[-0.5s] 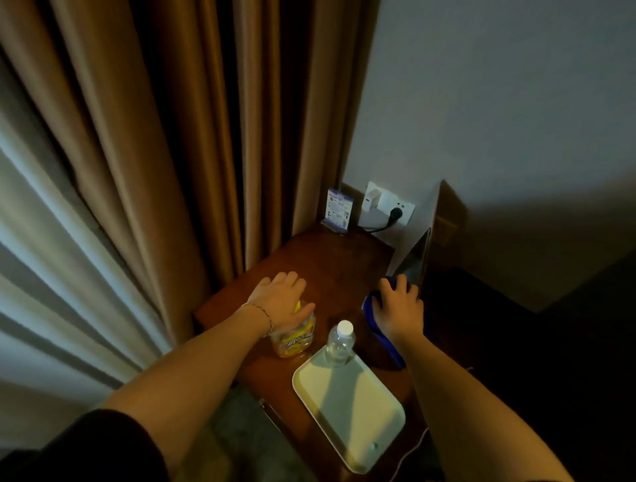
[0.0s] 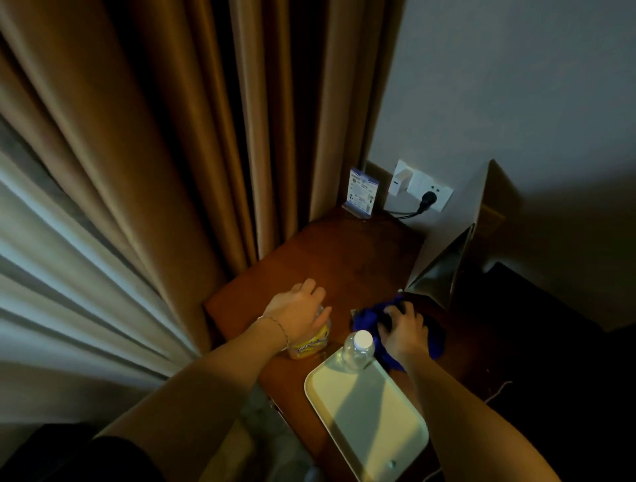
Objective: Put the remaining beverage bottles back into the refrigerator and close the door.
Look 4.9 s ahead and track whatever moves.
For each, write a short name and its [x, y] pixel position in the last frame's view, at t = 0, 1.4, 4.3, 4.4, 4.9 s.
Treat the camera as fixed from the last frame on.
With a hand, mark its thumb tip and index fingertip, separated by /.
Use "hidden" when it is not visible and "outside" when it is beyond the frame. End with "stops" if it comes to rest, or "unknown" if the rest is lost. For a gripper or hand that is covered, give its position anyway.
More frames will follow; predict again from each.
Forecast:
yellow-label drink bottle: [309, 338] [300, 385] outside outside outside
clear bottle with white cap: [358, 352] [357, 392] outside outside outside
blue cloth: [394, 333] [402, 344] stops
left hand: [330, 306]/[320, 295] [303, 351]/[301, 329] outside outside outside
right hand: [379, 324]/[384, 314] [355, 359]/[371, 356] outside outside outside

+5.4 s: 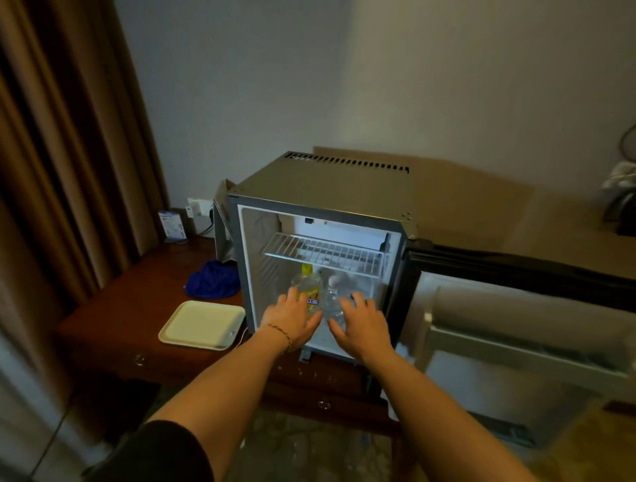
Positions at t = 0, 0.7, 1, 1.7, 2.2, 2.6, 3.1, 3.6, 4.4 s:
mini fridge door: [517, 353] [517, 353] [486, 348] [484, 374] [435, 446] [308, 462] [291, 359] [312, 295] [288, 298]
left hand: [320, 312]/[303, 299] [388, 362]/[355, 333] [429, 360]/[391, 328] [448, 374]/[403, 344] [367, 412]/[327, 364] [197, 431]/[194, 373] [144, 339]/[132, 327] [181, 267]/[167, 266] [180, 238]/[177, 255]
right hand: [329, 318]/[341, 298] [462, 344]/[485, 312] [553, 306]/[588, 268] [570, 341]/[601, 325] [467, 464]/[530, 434] outside/[288, 388] [166, 318]/[204, 267] [200, 246]/[235, 208] [204, 242]/[234, 231]

